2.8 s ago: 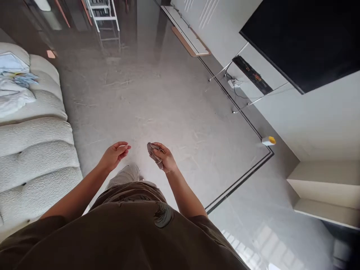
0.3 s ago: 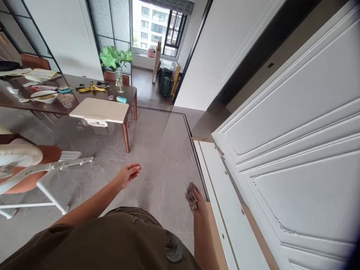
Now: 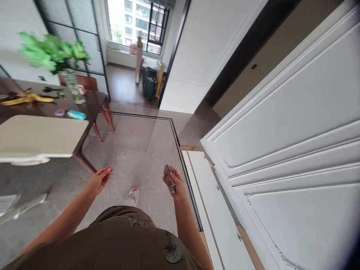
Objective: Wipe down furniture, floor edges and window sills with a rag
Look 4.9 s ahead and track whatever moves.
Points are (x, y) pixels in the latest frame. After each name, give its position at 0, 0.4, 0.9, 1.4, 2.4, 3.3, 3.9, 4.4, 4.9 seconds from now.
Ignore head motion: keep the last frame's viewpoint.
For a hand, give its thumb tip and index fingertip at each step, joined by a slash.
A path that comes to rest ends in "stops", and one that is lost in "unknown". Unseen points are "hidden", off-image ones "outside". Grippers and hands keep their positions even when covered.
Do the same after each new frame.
grey-pink cleaning rag: (169, 178) (203, 137) (210, 97) (223, 97) (253, 104) (298, 134) (331, 146) (335, 136) (324, 125)
left hand: (110, 171)/(109, 168) (177, 112)/(177, 110) (184, 94)/(186, 92) (215, 86)/(215, 85) (256, 102)/(258, 101) (312, 135)/(310, 136) unknown
right hand: (168, 172)/(169, 168) (204, 132)/(204, 133) (210, 95)/(210, 96) (225, 95)/(226, 97) (255, 103)/(255, 106) (303, 133)/(302, 137) (335, 145)/(332, 148) (334, 133)/(331, 135) (324, 123)/(320, 124)

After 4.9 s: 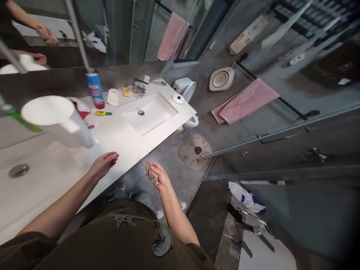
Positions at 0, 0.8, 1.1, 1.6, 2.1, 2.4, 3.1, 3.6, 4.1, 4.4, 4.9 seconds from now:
grey-pink cleaning rag: (152, 172) (214, 129) (220, 122) (209, 121) (198, 119) (195, 118) stops
left hand: (117, 156)/(115, 154) (202, 114)/(201, 113) (206, 108)/(205, 108) (193, 116)/(193, 115) (196, 116)/(194, 118) (196, 116)/(194, 117) (193, 116)/(191, 117) stops
right hand: (150, 167)/(150, 163) (213, 125)/(212, 126) (220, 119)/(218, 121) (209, 118)/(207, 120) (197, 118)/(198, 119) (194, 117)/(195, 117) (192, 117)/(192, 117) (195, 115)/(194, 116) (193, 117)/(191, 117) (194, 117)/(194, 118) (192, 118)/(190, 118)

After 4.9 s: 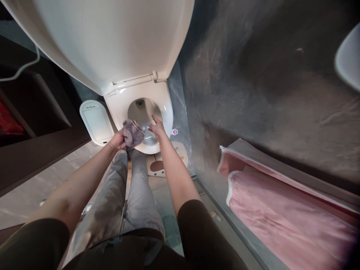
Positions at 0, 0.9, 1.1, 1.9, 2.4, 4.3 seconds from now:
grey-pink cleaning rag: (133, 133) (137, 131) (149, 127) (152, 127) (155, 129) (151, 126)
left hand: (132, 126)/(133, 123) (138, 128)/(135, 124) (147, 136)/(146, 128) (146, 114)/(142, 114) (155, 123)/(152, 122) unknown
right hand: (149, 122)/(149, 116) (148, 124)/(149, 120) (149, 123)/(148, 121) (155, 130)/(155, 127) (156, 131)/(155, 128) (145, 140)/(145, 133)

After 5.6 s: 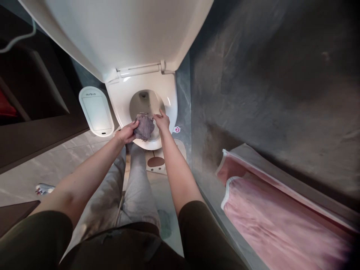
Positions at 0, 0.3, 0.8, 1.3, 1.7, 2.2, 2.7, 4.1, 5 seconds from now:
grey-pink cleaning rag: (144, 127) (140, 130) (131, 141) (133, 149) (67, 199) outside outside outside outside
left hand: (140, 120)/(142, 120) (134, 124)/(136, 123) (125, 136)/(130, 131) (125, 145)/(130, 139) (55, 196)/(71, 180) outside outside outside outside
right hand: (155, 113)/(156, 113) (157, 121)/(155, 121) (156, 114)/(156, 114) unknown

